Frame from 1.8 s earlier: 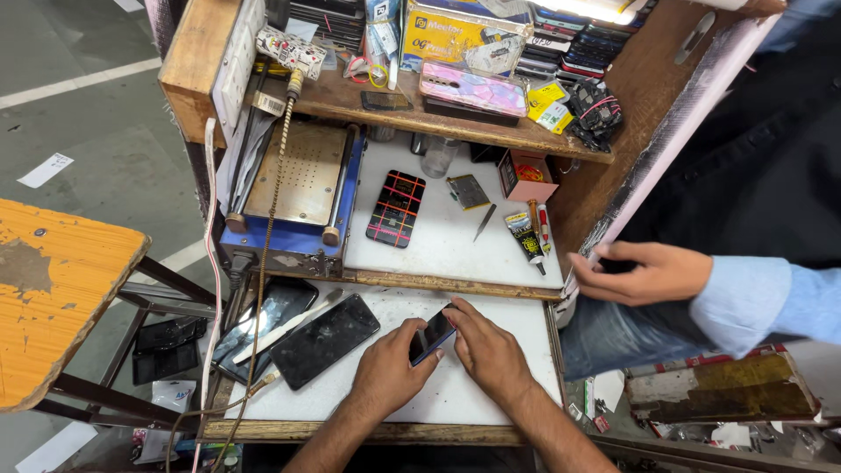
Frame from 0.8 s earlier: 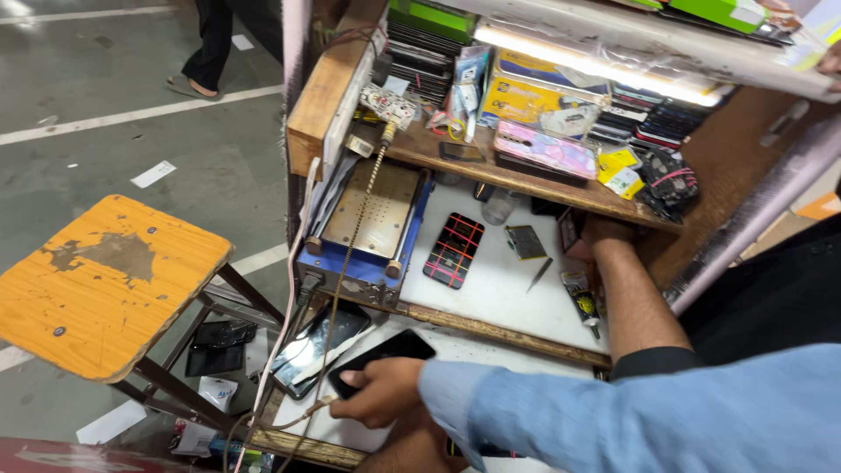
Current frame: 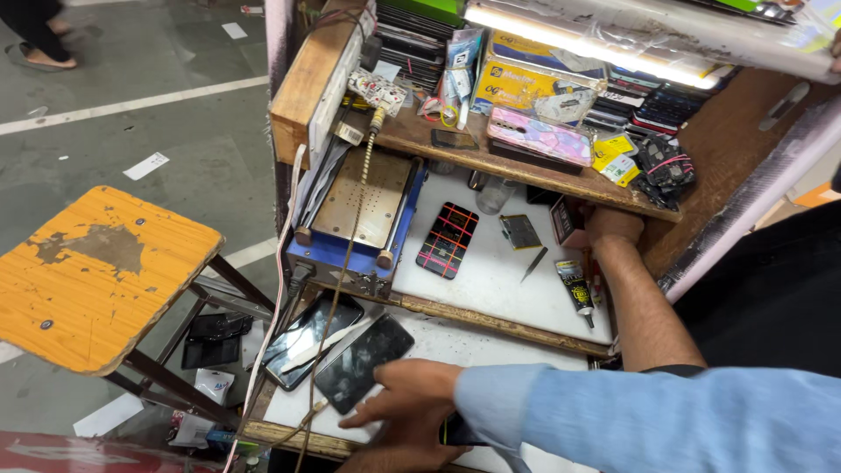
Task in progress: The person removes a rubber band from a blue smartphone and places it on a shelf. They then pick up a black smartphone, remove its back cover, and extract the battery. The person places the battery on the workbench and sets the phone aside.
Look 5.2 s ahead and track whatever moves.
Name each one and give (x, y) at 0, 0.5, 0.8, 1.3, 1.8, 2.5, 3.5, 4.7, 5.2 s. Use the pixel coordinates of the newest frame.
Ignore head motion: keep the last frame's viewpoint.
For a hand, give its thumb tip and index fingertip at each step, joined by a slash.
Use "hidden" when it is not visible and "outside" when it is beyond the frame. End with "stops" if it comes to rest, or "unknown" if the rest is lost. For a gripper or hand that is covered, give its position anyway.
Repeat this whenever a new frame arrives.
blue smartphone with rubber bands: (459, 431) (442, 384) (433, 409) (459, 389) (466, 430) (483, 454) (445, 418) (455, 417) (467, 401)
pink rubber band: hidden (516, 348) (478, 402) (470, 422) (477, 396) (505, 416) hidden hidden hidden
left hand: (455, 445)/(453, 398) (454, 422)/(468, 376) (430, 410)/(471, 403) (462, 423)/(469, 401) (446, 460)/(461, 402) outside/(499, 422) (437, 399)/(483, 410) (468, 419)/(480, 390) (472, 440)/(464, 370)
right hand: (586, 201)/(603, 191) (525, 346)/(519, 352) (484, 395)/(479, 401) (507, 459)/(505, 445) (551, 417)/(496, 367) (597, 406)/(550, 390) (505, 415)/(483, 405) (491, 399)/(498, 379) (471, 410)/(482, 374)

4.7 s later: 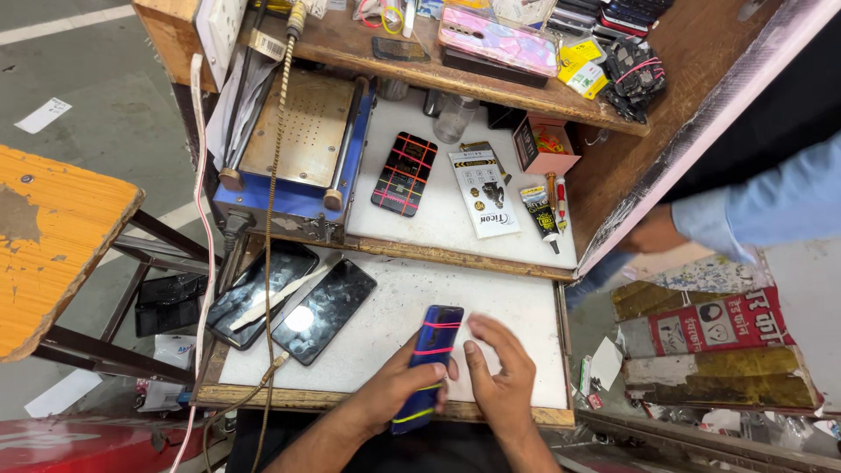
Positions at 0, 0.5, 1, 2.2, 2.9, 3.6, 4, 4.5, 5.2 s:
blue smartphone with rubber bands: (428, 368) (439, 350) (452, 320) (499, 216) outside hidden hidden hidden hidden
white Ticon screen protector packet: (484, 189) (484, 189) (484, 189) (484, 189) (484, 189) (484, 189) (484, 189) (490, 180) (525, 241)
left hand: (441, 369)/(452, 337) (447, 388)/(435, 319) (452, 362)/(433, 289) (393, 361)/(393, 341) (389, 358)/(392, 351) (392, 352)/(392, 348) (391, 354)/(392, 349) (388, 359)/(389, 352) (429, 290)/(433, 274)
right hand: (464, 345)/(470, 324) (444, 359)/(453, 322) (478, 315)/(468, 313) (532, 250)/(527, 220) (624, 1)/outside outside outside (457, 214)/(482, 175) (502, 242)/(517, 202)

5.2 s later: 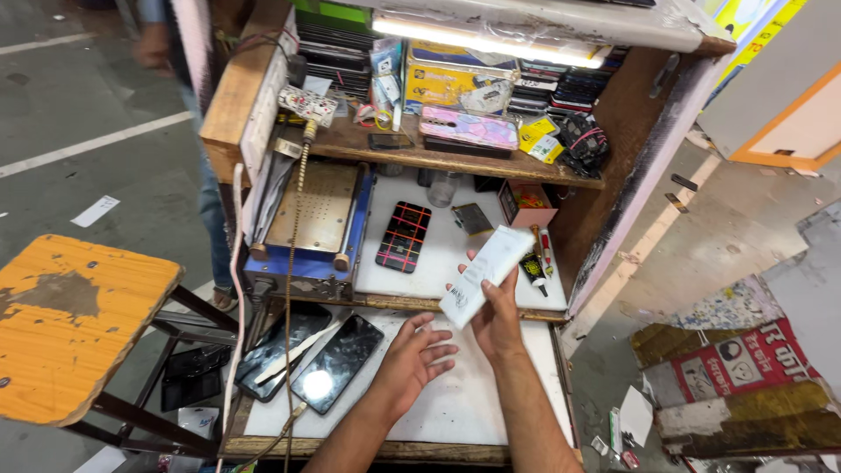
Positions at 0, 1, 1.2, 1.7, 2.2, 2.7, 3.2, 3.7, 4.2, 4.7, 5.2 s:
black smartphone with grey back: (338, 363) (338, 363) (338, 363) (338, 363) (338, 363) (338, 363) (339, 345) (340, 355) (344, 366) (412, 346) (450, 345)
white Ticon screen protector packet: (486, 276) (482, 317) (484, 319) (485, 309) (477, 269) (479, 263) (474, 251) (483, 241) (482, 217) stops
dark glass screen protector: hidden (461, 317) (468, 313) (468, 317) (456, 272) (422, 239) (404, 233) stops
left hand: (428, 333)/(432, 319) (426, 355)/(441, 342) (434, 355)/(456, 336) (431, 345)/(435, 323) (420, 300)/(425, 289) (400, 260)/(399, 254) (368, 336)/(363, 314) (351, 388)/(331, 344) (353, 400)/(331, 357) (392, 365)/(398, 361) (387, 385)/(375, 365)
right hand: (485, 283)/(497, 247) (508, 292)/(465, 292) (496, 300)/(470, 298) (487, 301)/(478, 298) (494, 292)/(476, 278) (483, 295)/(486, 279) (488, 295)/(500, 277) (497, 268)/(496, 257) (505, 254)/(507, 240) (444, 320)/(441, 293) (476, 310)/(461, 283)

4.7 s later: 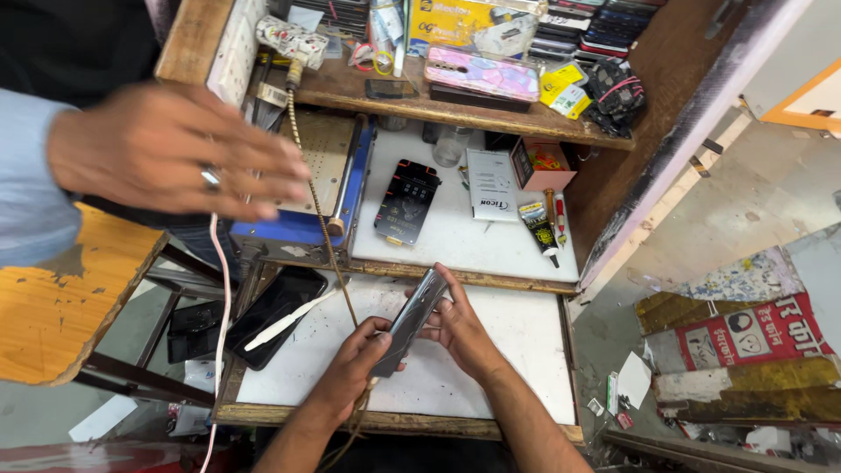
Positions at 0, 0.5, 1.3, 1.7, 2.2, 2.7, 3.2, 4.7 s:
black smartphone with grey back: (409, 322) (449, 323) (462, 317) (453, 313) (458, 307) (461, 308) (444, 311) (420, 306)
braided gold charging cable: (334, 256) (334, 256) (158, 313) (209, 322) (210, 326) (215, 320) stops
left hand: (388, 341)/(394, 336) (382, 361)/(370, 339) (190, 333)/(184, 344) (434, 376)/(422, 368) (438, 368)/(429, 367) (378, 334)/(362, 311) (456, 371)/(421, 312) (382, 329)/(396, 321)
right hand: (443, 296)/(440, 265) (477, 287)/(462, 256) (505, 277)/(463, 254) (504, 282)/(468, 252) (511, 281)/(478, 253) (511, 278)/(471, 252) (472, 295)/(451, 259) (469, 281)/(462, 263)

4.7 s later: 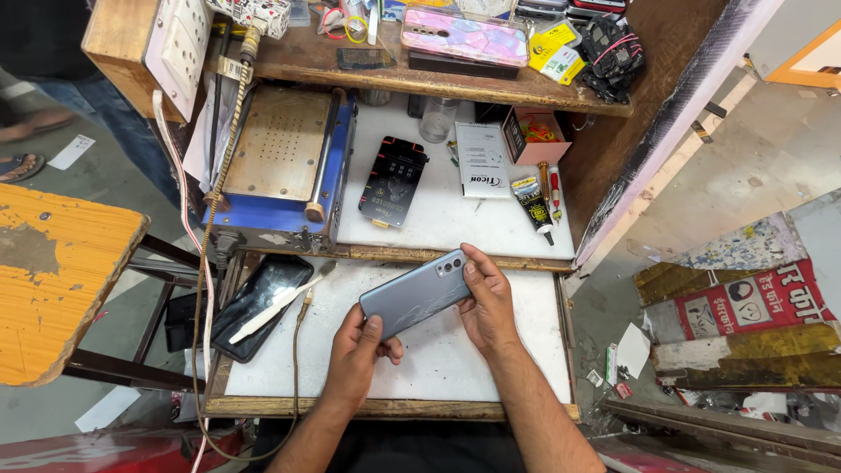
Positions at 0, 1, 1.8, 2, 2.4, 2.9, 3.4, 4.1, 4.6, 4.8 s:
black smartphone with grey back: (415, 294) (424, 313) (443, 312) (445, 312) (448, 312) (443, 312) stops
small flat black and brown card: (364, 59) (364, 59) (364, 59) (364, 59) (371, 65) (403, 296) (405, 282) (402, 291) (405, 290) (422, 280)
left hand: (377, 317)/(392, 309) (413, 313)/(406, 285) (343, 239)/(337, 222) (365, 192)/(359, 165) (351, 85)/(360, 71) (399, 296)/(398, 286) (410, 290)/(402, 277) (408, 290)/(404, 281) stops
right hand: (468, 266)/(460, 247) (437, 305)/(433, 299) (447, 294)/(447, 284) (449, 295)/(447, 283) (451, 296)/(456, 264) (447, 295)/(452, 270) (448, 291)/(453, 265) stops

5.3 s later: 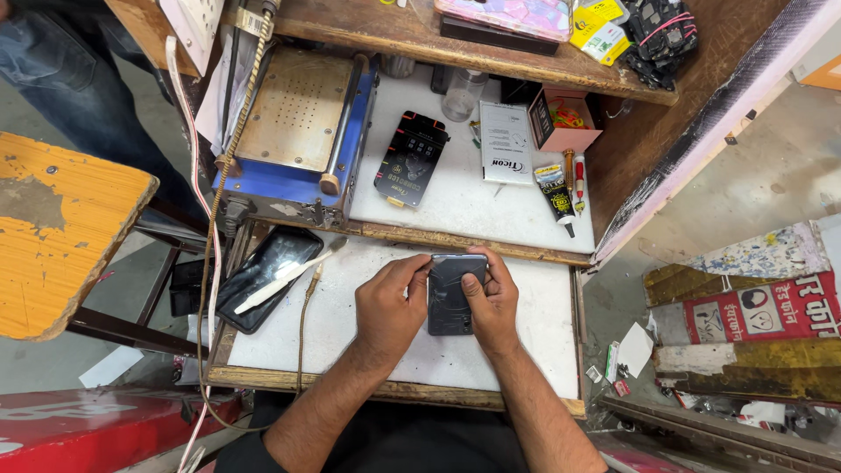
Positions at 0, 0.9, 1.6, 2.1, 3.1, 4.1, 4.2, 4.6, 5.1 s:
black smartphone with grey back: (456, 294) (455, 290) (465, 301) (447, 283) (314, 109) stops
small flat black and brown card: (423, 269) hidden (403, 305) (398, 318) stops
left hand: (423, 267)/(424, 253) (425, 257)/(423, 253) (402, 317)/(399, 293) (435, 309)/(446, 280) (337, 137)/(319, 112) (337, 134)/(330, 101) (337, 133)/(329, 101) (334, 137)/(329, 106) (339, 135)/(334, 106)
right hand: (466, 276)/(469, 251) (463, 273)/(467, 249) (486, 260)/(477, 241) (472, 270)/(459, 247) (463, 273)/(447, 260) (447, 276)/(436, 264) stops

